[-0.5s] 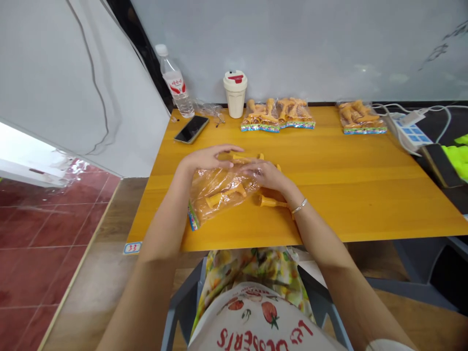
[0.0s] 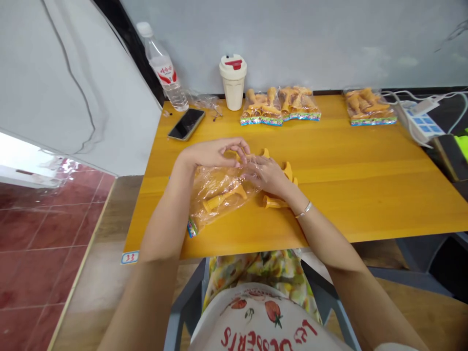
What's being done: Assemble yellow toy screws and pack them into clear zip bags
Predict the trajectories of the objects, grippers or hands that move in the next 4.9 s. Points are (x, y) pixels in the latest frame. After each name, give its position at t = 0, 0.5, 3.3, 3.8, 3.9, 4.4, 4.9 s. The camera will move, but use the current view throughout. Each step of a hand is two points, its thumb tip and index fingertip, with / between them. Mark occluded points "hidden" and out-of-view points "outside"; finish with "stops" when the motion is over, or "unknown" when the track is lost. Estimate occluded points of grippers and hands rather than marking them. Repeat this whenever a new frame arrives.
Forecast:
left hand: (241, 165)/(248, 159) (242, 168)/(243, 168) (237, 177)/(237, 182) (239, 177)/(237, 182) unknown
right hand: (244, 175)/(242, 167) (233, 177)/(239, 174) (234, 190)/(235, 186) (231, 195)/(232, 192) (232, 196)/(233, 194) (240, 184)/(235, 187) (295, 211)/(290, 201)

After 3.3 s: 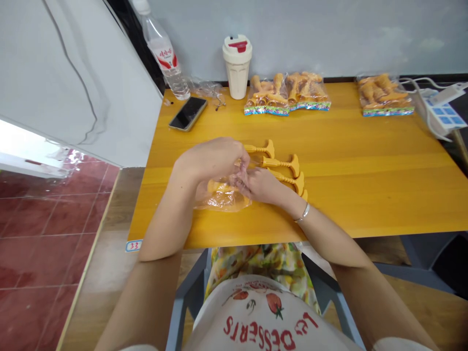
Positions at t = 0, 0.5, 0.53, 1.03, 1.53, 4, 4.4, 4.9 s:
clear zip bag with colorful header: (222, 193) (222, 192) (222, 192) (222, 191) (221, 188) (217, 181) (229, 188) (237, 193)
yellow toy screw: (222, 187) (217, 188) (217, 188) (217, 188) (217, 188) (213, 193) (221, 199) (230, 204)
yellow toy screw: (279, 197) (279, 197) (279, 197) (279, 197) (285, 198) (215, 180) (223, 186) (229, 192)
yellow toy screw: (287, 180) (287, 180) (287, 180) (287, 180) (287, 180) (287, 180) (290, 189) (271, 201)
right hand: (237, 183)/(238, 179) (234, 188)/(235, 184) (234, 189)/(236, 187) (243, 176)/(238, 180) (300, 205)/(295, 195) unknown

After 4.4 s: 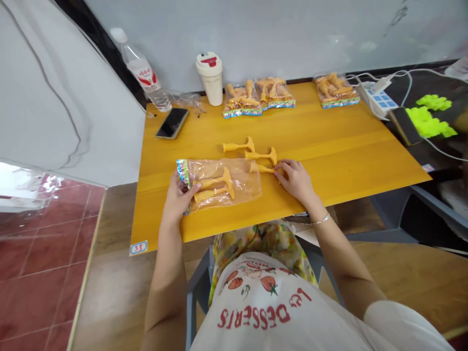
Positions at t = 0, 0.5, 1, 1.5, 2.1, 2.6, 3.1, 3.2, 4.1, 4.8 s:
clear zip bag with colorful header: (219, 182) (227, 185) (224, 189) (228, 191) (223, 190) (223, 190) (223, 188) (225, 188) (222, 190) (228, 196)
yellow toy screw: (214, 193) (222, 195) (220, 201) (223, 205) (222, 205) (220, 205) (220, 205) (220, 205) (218, 206) (224, 213)
yellow toy screw: (214, 181) (220, 185) (218, 193) (220, 195) (219, 197) (217, 198) (217, 197) (217, 196) (215, 196) (220, 204)
yellow toy screw: (265, 170) (250, 177) (224, 184) (221, 188) (217, 186) (216, 182) (217, 181) (218, 181) (213, 183) hidden
yellow toy screw: (261, 155) (261, 155) (261, 155) (261, 155) (261, 155) (261, 155) (258, 153) (258, 155) (244, 181) (220, 188)
left hand: (202, 184)/(186, 168) (206, 186)/(197, 175) (208, 189)/(202, 178) (206, 187)/(203, 182) (199, 179)/(198, 180) (208, 186)/(207, 181) (208, 183)/(205, 183) (207, 183)/(204, 183) (206, 183)/(204, 180) (212, 195)/(214, 185)
right hand: (277, 173)/(275, 168) (266, 180)/(264, 175) (242, 185)/(238, 178) (234, 187)/(233, 183) (233, 182)/(233, 182) (237, 182)/(231, 171) (257, 158)/(251, 149) (258, 158)/(254, 141) (252, 185)/(259, 177) (228, 192)/(230, 184)

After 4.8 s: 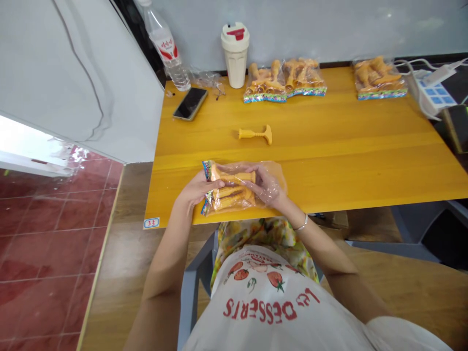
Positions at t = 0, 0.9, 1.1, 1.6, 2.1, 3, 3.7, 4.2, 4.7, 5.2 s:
clear zip bag with colorful header: (241, 185) (236, 175) (237, 173) (248, 161) (247, 165) (246, 168) (252, 150) (266, 145) (270, 169) (273, 166)
yellow toy screw: (235, 202) (228, 190) (227, 191) (239, 177) (237, 181) hidden hidden hidden hidden hidden
yellow toy screw: (233, 192) (226, 183) (225, 183) (236, 169) (235, 173) hidden hidden hidden hidden hidden
yellow toy screw: (234, 176) (222, 165) (223, 163) (239, 150) (239, 152) (242, 156) hidden hidden hidden hidden
yellow toy screw: (255, 134) (259, 125) (299, 138) (284, 156) (275, 162) (246, 175) hidden hidden hidden hidden
left hand: (226, 182)/(228, 173) (221, 170)/(220, 166) (222, 167)/(221, 164) (235, 154)/(236, 150) (234, 157)/(235, 153) (234, 156)/(232, 152) (233, 147)/(228, 145) (233, 150)/(226, 140) (252, 185)/(245, 149) (257, 194)/(260, 197)
right hand: (242, 182)/(244, 173) (257, 135)/(255, 115) (296, 136)/(305, 116) (301, 153)/(297, 146) (283, 167)/(288, 155) (258, 181)/(261, 178) (279, 171)/(274, 160) (300, 140)/(295, 144) (273, 188)/(269, 188) (292, 199)/(287, 198)

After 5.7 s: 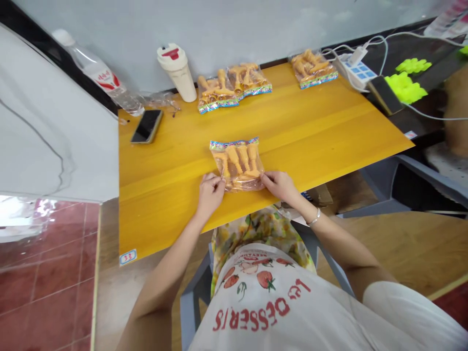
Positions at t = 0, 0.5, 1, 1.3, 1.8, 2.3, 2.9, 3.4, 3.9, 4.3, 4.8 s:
clear zip bag with colorful header: (238, 165) (238, 165) (244, 167) (252, 162) (296, 81) (286, 77) (289, 71) stops
clear zip bag filled with yellow screws: (249, 80) (249, 80) (249, 80) (249, 80) (249, 80) (249, 80) (252, 84) (262, 114) (231, 131) (223, 137) (224, 133)
left hand: (224, 179)/(219, 192) (242, 196)/(260, 184) (235, 183)/(247, 164) (244, 146)/(238, 144) (269, 157)/(265, 150) (267, 159)/(265, 152) (264, 145)/(261, 144) (227, 135)/(222, 135) (207, 134)/(207, 139) (212, 134)/(208, 139) (204, 127)/(201, 134)
right hand: (261, 176)/(262, 188) (262, 173)/(264, 184) (257, 186)/(249, 167) (263, 147)/(261, 141) (307, 54)/(308, 61) (291, 53)/(298, 47) (264, 92)/(267, 89) (272, 122)/(271, 120) (247, 139)/(248, 135) (239, 130)/(242, 125) (246, 118)/(242, 130)

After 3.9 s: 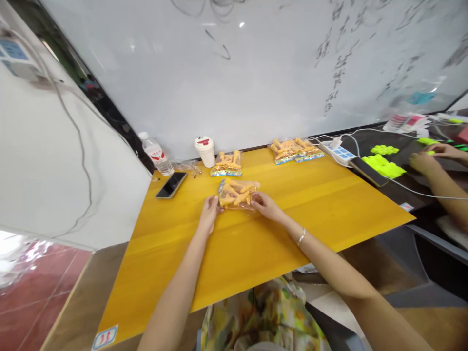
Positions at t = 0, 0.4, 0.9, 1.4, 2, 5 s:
left hand: (217, 195)/(216, 199) (221, 196)/(217, 199) (216, 191)/(212, 195) (213, 191)/(211, 195) (220, 197)/(212, 197) (210, 191)/(206, 198)
right hand: (250, 202)/(252, 198) (244, 194)/(247, 189) (250, 185)/(247, 194) (255, 185)/(256, 187) (249, 195)/(243, 184) unknown

